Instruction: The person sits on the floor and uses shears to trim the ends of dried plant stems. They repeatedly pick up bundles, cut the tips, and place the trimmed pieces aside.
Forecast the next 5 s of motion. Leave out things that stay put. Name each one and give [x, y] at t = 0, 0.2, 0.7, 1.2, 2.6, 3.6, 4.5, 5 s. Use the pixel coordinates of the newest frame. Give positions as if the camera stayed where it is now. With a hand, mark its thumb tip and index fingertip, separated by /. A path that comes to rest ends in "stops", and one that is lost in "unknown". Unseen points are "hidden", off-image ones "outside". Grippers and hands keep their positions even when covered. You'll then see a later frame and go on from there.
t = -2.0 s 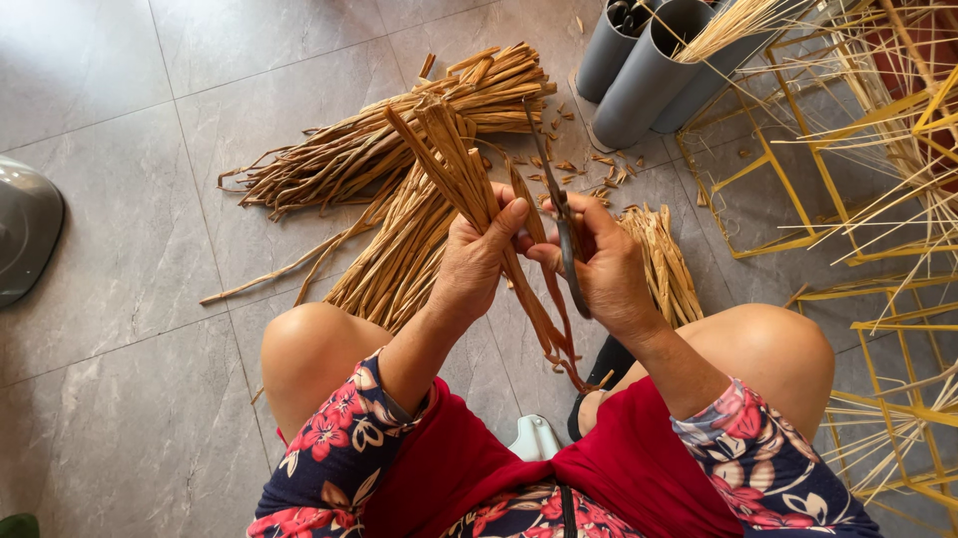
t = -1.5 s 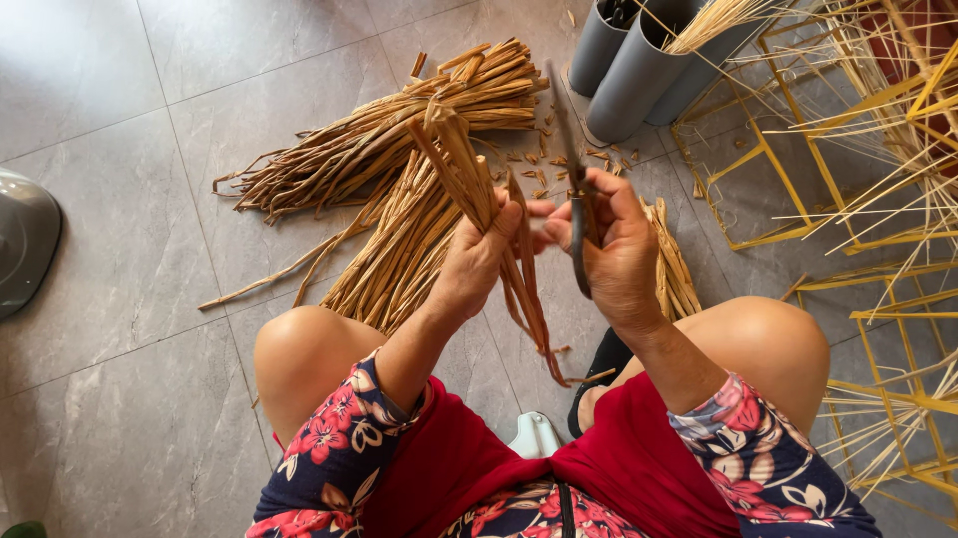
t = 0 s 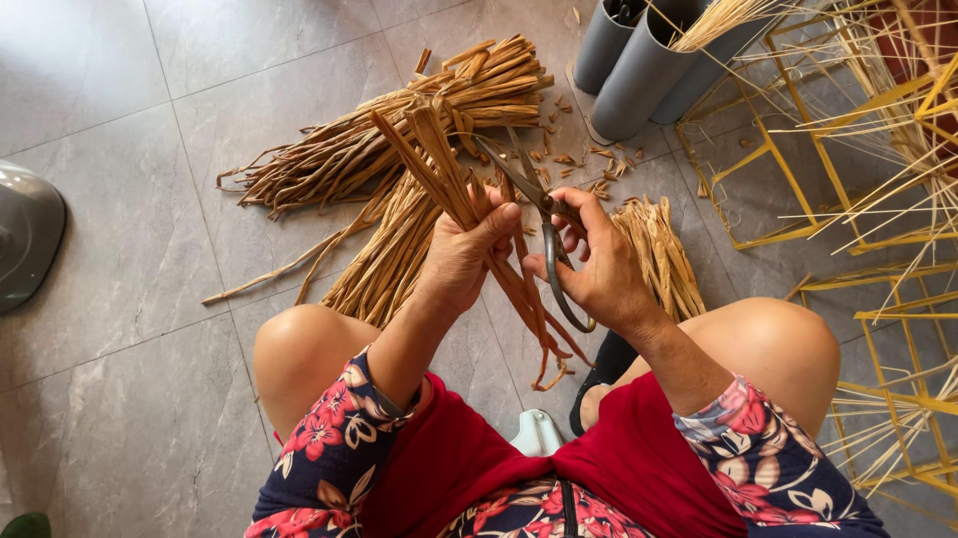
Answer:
metal shears: [545, 206] [535, 216] [534, 222] [552, 204] [587, 175] [532, 223] [576, 192] [621, 160]
bunch of dried plant stems: [486, 242] [483, 243] [485, 244] [500, 241] [520, 259] [493, 245] [513, 249] [544, 250]
left hand: [508, 209]/[502, 206] [503, 206]/[501, 205] [505, 208]/[501, 205] [522, 218]/[540, 221] [538, 236]/[540, 229] [498, 196]/[495, 198] [524, 214]/[528, 227] [569, 253]/[571, 247]
right hand: [524, 268]/[553, 195] [518, 274]/[542, 202] [516, 269]/[534, 215] [534, 236]/[548, 194] [560, 220]/[573, 172] [518, 273]/[536, 215] [543, 236]/[564, 192] [577, 200]/[596, 160]

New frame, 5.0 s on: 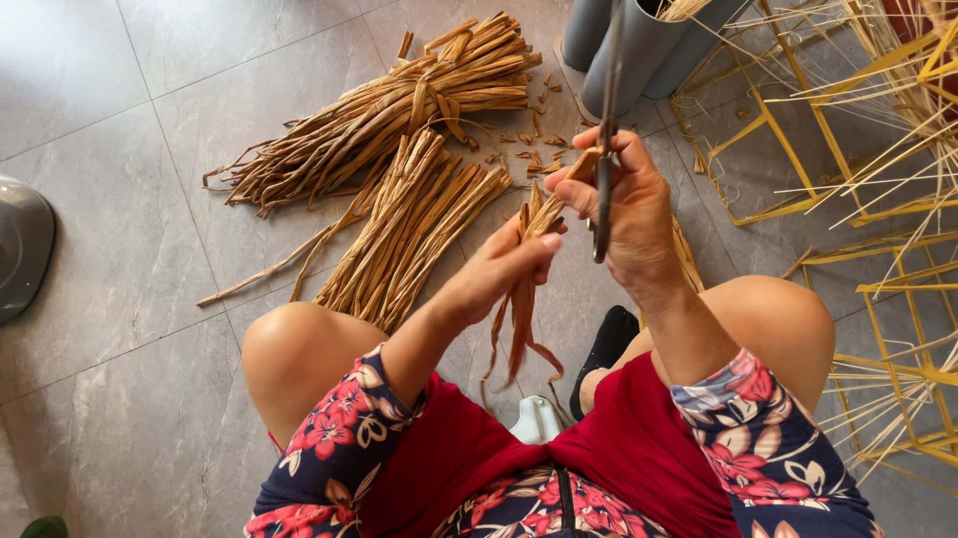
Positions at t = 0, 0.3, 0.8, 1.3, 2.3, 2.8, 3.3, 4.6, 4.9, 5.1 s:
metal shears: [606, 142] [633, 134] [617, 155] [599, 148] [535, 206] [527, 211] [545, 203] [829, 177] [747, 196] [716, 203]
bunch of dried plant stems: [531, 239] [523, 242] [513, 261] [519, 251] [490, 247] [491, 246] [498, 247] [698, 155] [869, 372] outside
left hand: [557, 240]/[561, 234] [542, 249]/[546, 231] [511, 206]/[519, 217] [541, 229]/[543, 224] [493, 192]/[501, 190] [498, 194]/[502, 190] [506, 198]/[517, 190] [608, 254]/[612, 213] [563, 262]/[563, 215] [532, 255]/[533, 218]
right hand: [562, 185]/[581, 143] [584, 188]/[586, 136] [566, 215]/[573, 154] [567, 205]/[582, 157] [515, 264]/[545, 187] [510, 267]/[538, 198] [524, 241]/[544, 192] [749, 150]/[797, 130] unknown

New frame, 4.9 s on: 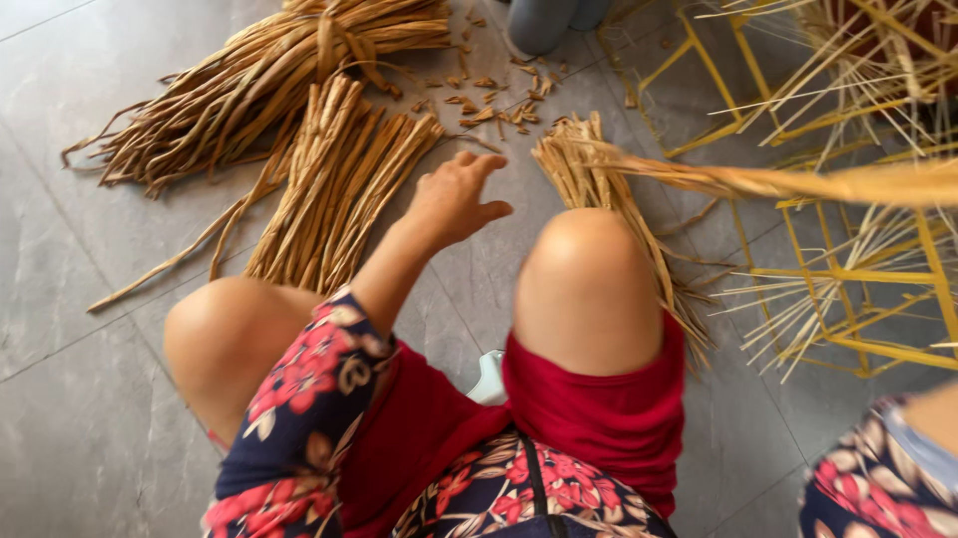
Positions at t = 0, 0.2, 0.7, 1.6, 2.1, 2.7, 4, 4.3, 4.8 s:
metal shears: [691, 116] [657, 130] [610, 150] [638, 180] [696, 127] [561, 50] [508, 54] [470, 118] [462, 126]
bunch of dried plant stems: [813, 274] [923, 408] [600, 195] hidden hidden hidden hidden hidden hidden
bunch of dried plant stems: hidden hidden hidden [373, 206] [362, 153] [491, 183] [439, 184] [419, 174] [422, 177]
left hand: [510, 209]/[504, 159] [479, 204]/[474, 164] [432, 197]/[423, 174] [376, 181]/[368, 183] [394, 137]/[379, 128] [519, 211]/[520, 190] [459, 134]/[460, 131] [427, 122]/[424, 116] [428, 120]/[426, 113]

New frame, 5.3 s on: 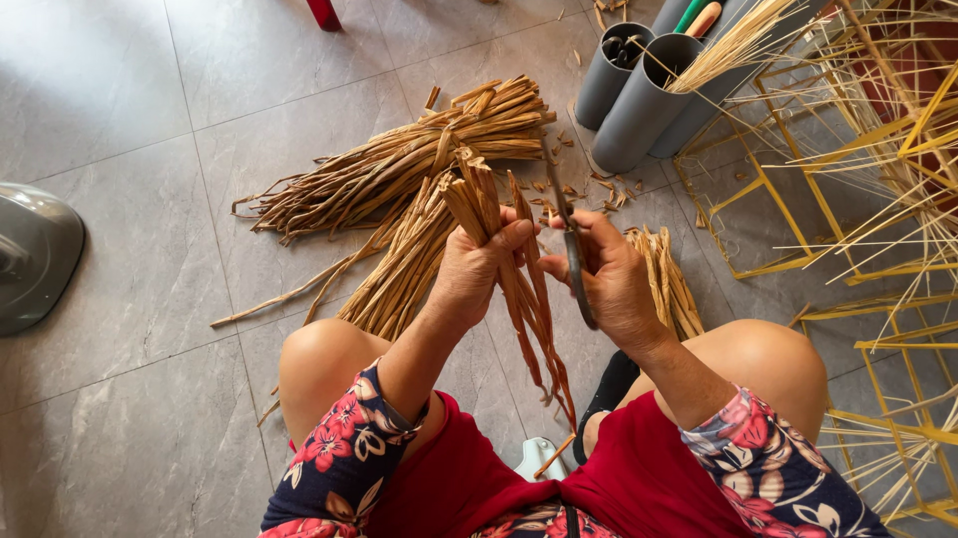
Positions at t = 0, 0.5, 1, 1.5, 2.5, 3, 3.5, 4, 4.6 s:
metal shears: [566, 217] [590, 206] [615, 191] [605, 201] [542, 239] [543, 241] [564, 226] [598, 215] [607, 194]
bunch of dried plant stems: [509, 266] [524, 272] [520, 277] [530, 279] [499, 263] [498, 262] [507, 266] [526, 269] [547, 291]
left hand: [523, 226]/[525, 225] [547, 241]/[548, 243] [536, 237]/[534, 231] [556, 260]/[557, 255] [503, 216]/[508, 211] [505, 216]/[510, 211] [515, 224]/[522, 222] [538, 238]/[549, 234] [560, 266]/[572, 238]
right hand: [539, 265]/[550, 224] [554, 240]/[575, 197] [574, 233]/[590, 192] [563, 239]/[584, 196] [513, 287]/[544, 231] [517, 283]/[538, 243] [530, 269]/[542, 236] [554, 246]/[573, 210] [568, 236]/[581, 203]

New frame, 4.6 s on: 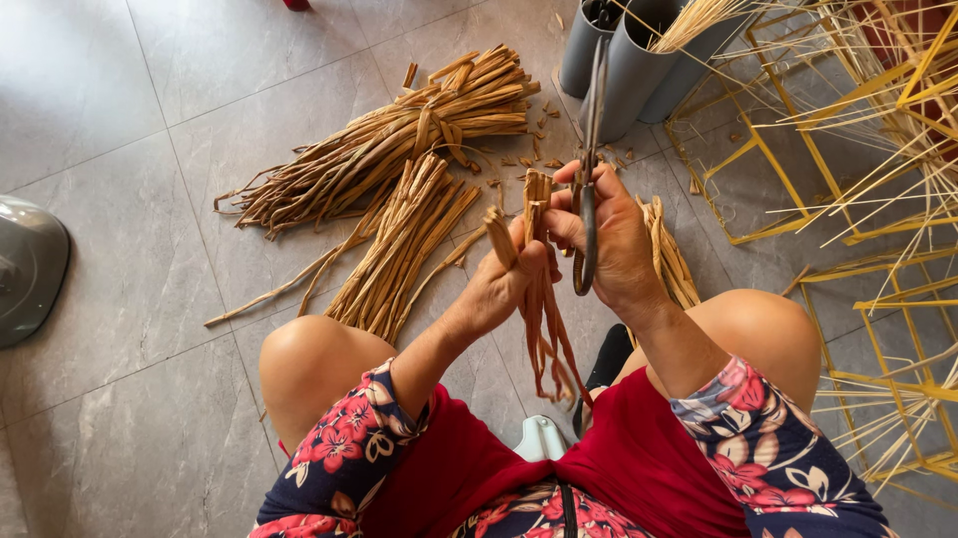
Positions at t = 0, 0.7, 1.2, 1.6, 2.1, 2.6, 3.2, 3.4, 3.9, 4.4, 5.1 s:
metal shears: [587, 167] [580, 169] [540, 190] [546, 183] [540, 199] [517, 228] [517, 232] [530, 225] [570, 196] [561, 186] [585, 183]
bunch of dried plant stems: [531, 272] [511, 268] [504, 271] [514, 270] [490, 269] [477, 259] [479, 260] [486, 260] [505, 267] [520, 278] [513, 279]
left hand: [542, 246]/[556, 216] [496, 212]/[510, 219] [478, 210]/[511, 216] [500, 218]/[525, 218] [489, 211]/[495, 204] [471, 201]/[475, 198] [473, 199]/[477, 195] [484, 206]/[487, 198] [511, 218]/[520, 209] [531, 256]/[536, 198] [542, 248]/[546, 211]
right hand: [549, 215]/[561, 179] [550, 212]/[554, 181] [508, 248]/[530, 191] [513, 235]/[536, 183] [510, 255]/[531, 197] [498, 283]/[522, 221] [502, 270]/[518, 227] [507, 261]/[521, 222] [528, 237]/[542, 197] [534, 228]/[545, 190] [545, 223]/[568, 180]

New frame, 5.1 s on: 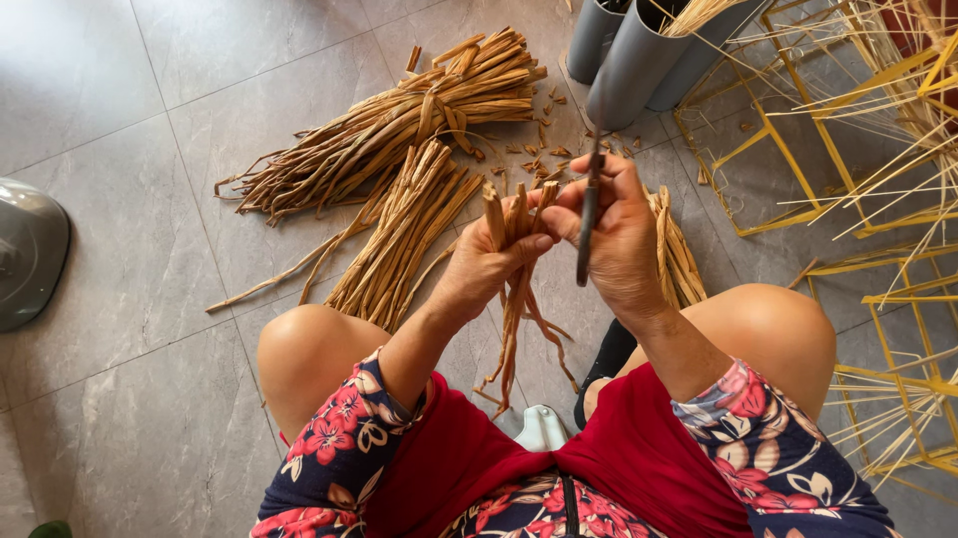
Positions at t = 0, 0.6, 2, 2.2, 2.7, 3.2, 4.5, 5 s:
metal shears: [593, 172] [585, 180] [563, 186] [570, 192] [586, 173] [571, 175] [537, 207] [533, 214]
bunch of dried plant stems: [516, 269] [514, 261] [497, 255] [505, 264] [517, 258] [521, 260] [495, 250] [495, 252]
left hand: [546, 238]/[551, 201] [530, 224]/[533, 216] [491, 196]/[499, 192] [520, 202]/[515, 193] [534, 221]/[524, 183] [514, 214]/[529, 207] [494, 196]/[494, 192] [489, 192]/[493, 188]
right hand: [550, 212]/[574, 169] [541, 221]/[565, 177] [522, 229]/[540, 196] [523, 236]/[546, 190] [549, 215]/[558, 181] [540, 222]/[550, 180] [513, 262]/[544, 192] [509, 264]/[537, 210]

